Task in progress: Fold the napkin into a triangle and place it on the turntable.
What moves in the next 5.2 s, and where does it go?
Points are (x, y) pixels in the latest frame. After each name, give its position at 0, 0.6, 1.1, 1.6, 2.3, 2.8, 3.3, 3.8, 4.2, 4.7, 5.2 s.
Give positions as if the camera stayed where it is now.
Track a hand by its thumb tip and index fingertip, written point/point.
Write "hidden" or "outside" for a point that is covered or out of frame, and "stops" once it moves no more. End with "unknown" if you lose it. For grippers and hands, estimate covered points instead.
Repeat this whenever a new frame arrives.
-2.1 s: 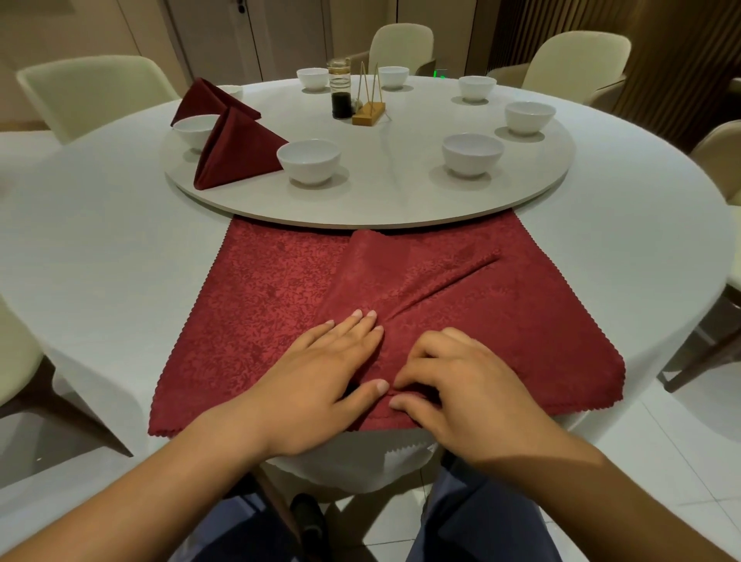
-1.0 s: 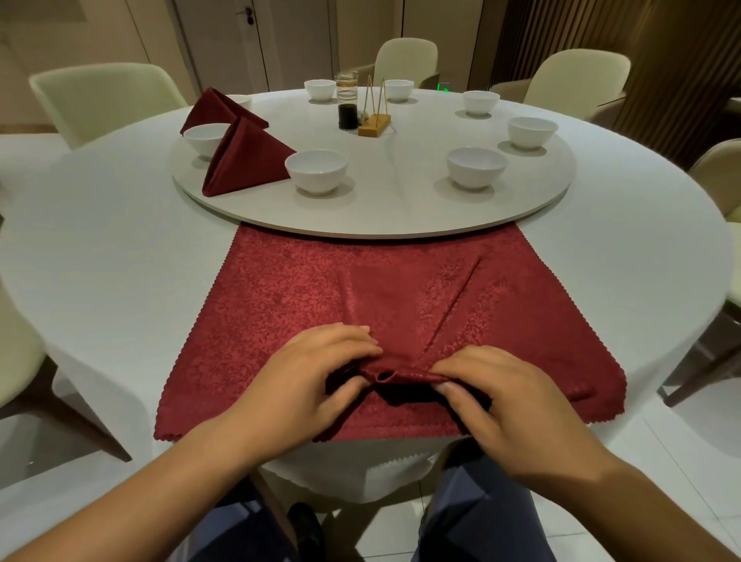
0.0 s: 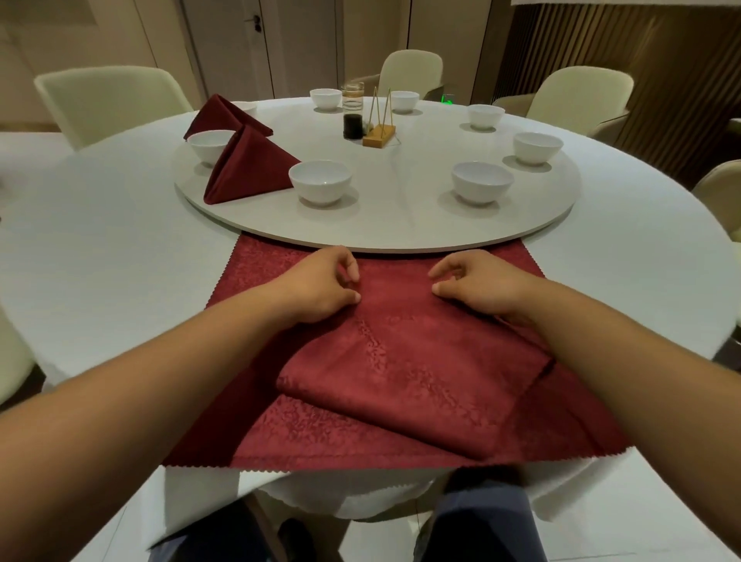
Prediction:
red cloth napkin: (411, 359) (407, 337) (391, 328) (392, 315) (401, 316) (405, 316) (401, 310) (401, 327) (404, 325) (393, 317) (388, 314)
left hand: (360, 299)/(355, 283) (383, 293)/(372, 290) (355, 375)/(360, 356) (353, 322)/(349, 321) (372, 323)/(353, 297) (368, 316)/(356, 309) (348, 304)/(331, 317) (359, 320)/(363, 316) (352, 321)/(376, 300) (338, 308)/(370, 287) (348, 299)/(361, 284)
right hand: (430, 288)/(427, 284) (429, 278)/(427, 276) (438, 393)/(439, 384) (434, 315)/(441, 318) (435, 324)/(446, 300) (437, 338)/(454, 337) (448, 292)/(453, 303) (431, 322)/(449, 329) (432, 292)/(448, 300) (412, 284)/(430, 287) (408, 287)/(422, 282)

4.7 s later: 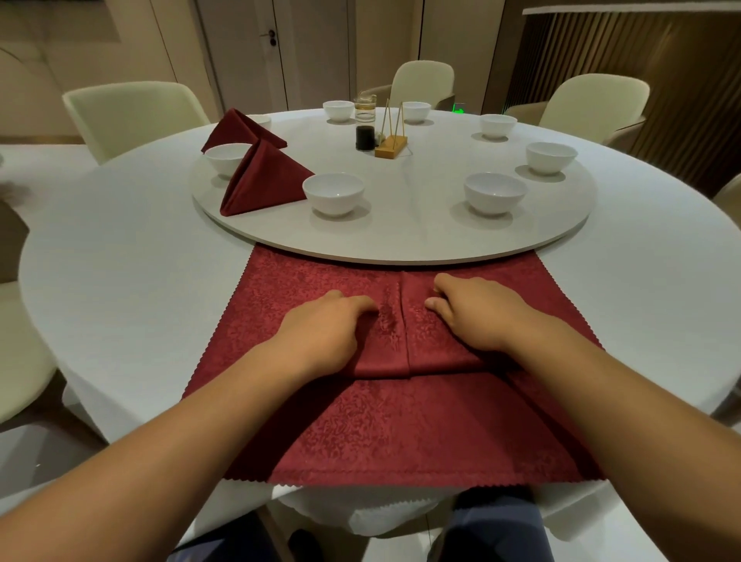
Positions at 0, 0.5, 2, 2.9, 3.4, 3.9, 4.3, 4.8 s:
red cloth napkin: (405, 330) (400, 327) (416, 334) (419, 332) (409, 323) (402, 330) (397, 329) (425, 324)
left hand: (350, 321)/(382, 300) (360, 312)/(373, 296) (401, 346)/(409, 311) (406, 356)/(400, 335) (391, 355)/(405, 316) (384, 381)/(388, 330) (321, 358)/(303, 311) (416, 325)/(421, 297)
right hand: (424, 297)/(442, 300) (420, 300)/(434, 295) (499, 378)/(493, 327) (504, 362)/(496, 352) (395, 362)/(395, 354) (400, 364)/(394, 363) (403, 366)/(391, 355) (416, 394)/(396, 356)

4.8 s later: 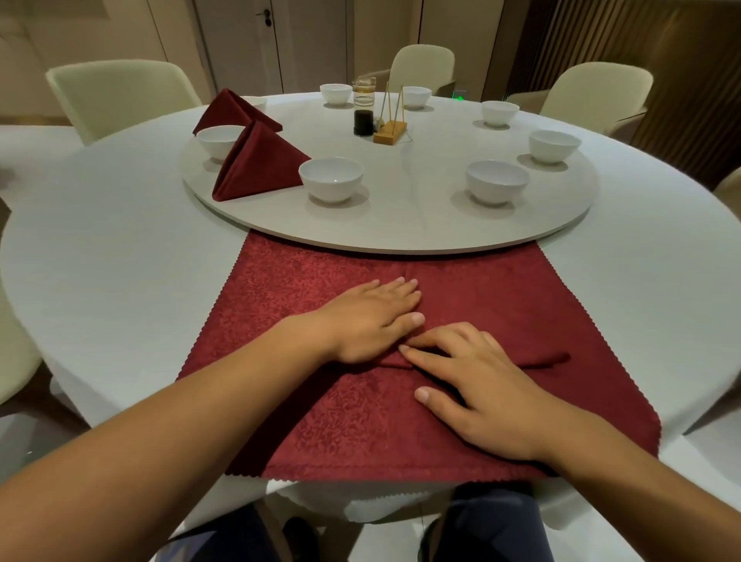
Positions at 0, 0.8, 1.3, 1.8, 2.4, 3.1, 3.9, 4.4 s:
red cloth napkin: (426, 315) (415, 320) (421, 323) (427, 335) (419, 337) (398, 336) (394, 339) (402, 341)
left hand: (416, 316)/(421, 287) (399, 340)/(403, 338) (411, 363)/(406, 335) (418, 401)/(434, 363) (393, 354)/(393, 369) (368, 320)/(353, 277) (388, 342)/(382, 295) (388, 340)/(375, 291)
right hand: (417, 388)/(396, 348) (418, 390)/(394, 345) (490, 367)/(485, 351) (486, 396)/(495, 402) (485, 407)/(458, 323) (433, 316)/(421, 317) (414, 321)/(408, 311) (433, 348)/(424, 308)

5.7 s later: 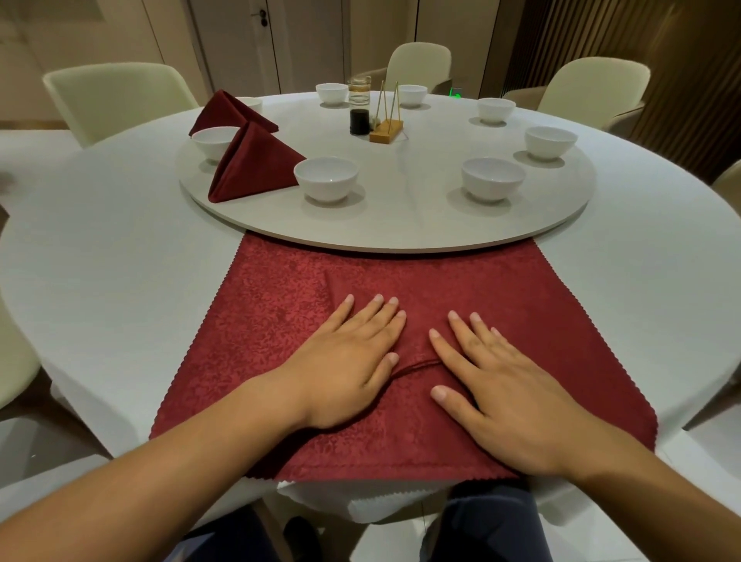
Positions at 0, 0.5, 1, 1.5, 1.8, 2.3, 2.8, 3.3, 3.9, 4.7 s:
red cloth napkin: (415, 338) (392, 341) (389, 340) (374, 324) (395, 344) (405, 359) (413, 265) (415, 192) stops
left hand: (399, 354)/(409, 307) (366, 314)/(359, 277) (344, 312)/(340, 296) (342, 326)/(348, 303) (360, 307)/(368, 269) (400, 312)/(396, 277) (415, 206)/(409, 191) (418, 148)/(419, 143) (409, 216)/(397, 197) (411, 171)/(409, 136)
right hand: (437, 387)/(428, 324) (441, 384)/(429, 324) (429, 380)/(422, 324) (395, 342)/(400, 339) (406, 314)/(419, 315) (403, 293)/(395, 280) (417, 200)/(420, 196) (422, 144)/(425, 144) (427, 196)/(436, 194) (432, 164)/(428, 147)

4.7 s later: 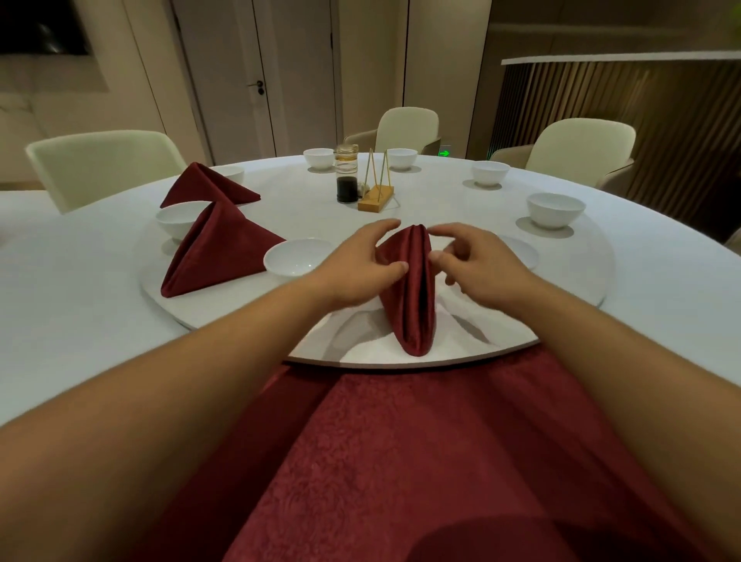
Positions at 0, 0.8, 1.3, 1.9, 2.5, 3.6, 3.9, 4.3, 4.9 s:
red cloth napkin: (411, 285) (413, 283) (206, 257) stops
left hand: (405, 264)/(401, 220) (400, 287)/(390, 257) (422, 392)/(413, 332) (387, 386)/(370, 335) (401, 404)/(413, 352) (375, 375)/(366, 330) (366, 371)/(354, 329) (337, 366)/(333, 330) (383, 511)/(365, 444)
right hand: (431, 253)/(425, 233) (454, 270)/(444, 265) (430, 381)/(412, 342) (471, 379)/(469, 343) (440, 405)/(420, 348) (468, 374)/(464, 324) (462, 370)/(454, 327) (444, 370)/(433, 331) (477, 477)/(465, 453)

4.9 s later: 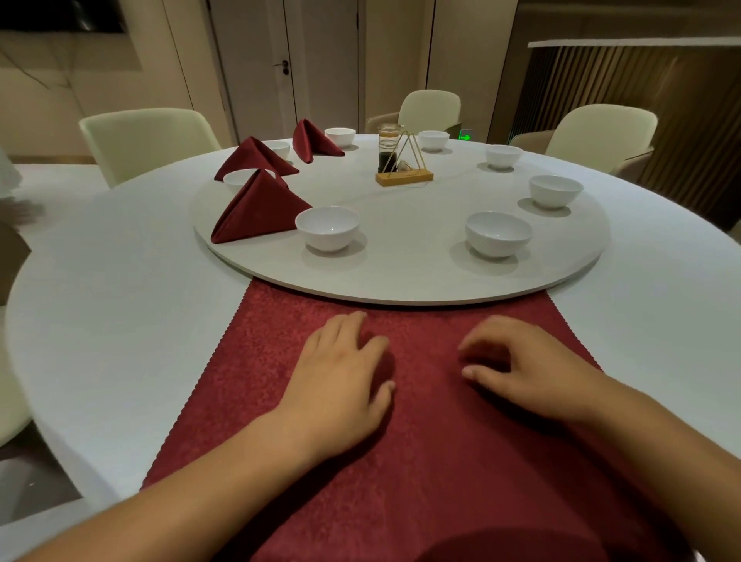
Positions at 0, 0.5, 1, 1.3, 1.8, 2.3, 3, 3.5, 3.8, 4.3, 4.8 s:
red cloth napkin: (417, 388) (417, 388) (418, 394) (424, 387) (439, 394) (430, 422) (429, 414) (426, 404) (421, 392) (424, 365) (418, 393)
left hand: (395, 386)/(382, 350) (410, 458)/(396, 401) (410, 445)/(401, 413) (454, 463)/(444, 466) (433, 435)/(422, 440) (421, 477)/(395, 465) (419, 460)/(397, 461) (425, 512)/(426, 421) (421, 434)/(413, 374) (422, 381)/(411, 366) (375, 481)/(391, 463)
right hand: (464, 373)/(457, 357) (501, 512)/(508, 500) (498, 449)/(512, 459) (466, 443)/(466, 423) (543, 424)/(531, 423) (449, 482)/(479, 502) (464, 387)/(470, 382) (454, 374)/(448, 366) (438, 405)/(430, 383) (446, 431)/(434, 388) (469, 474)/(457, 469)

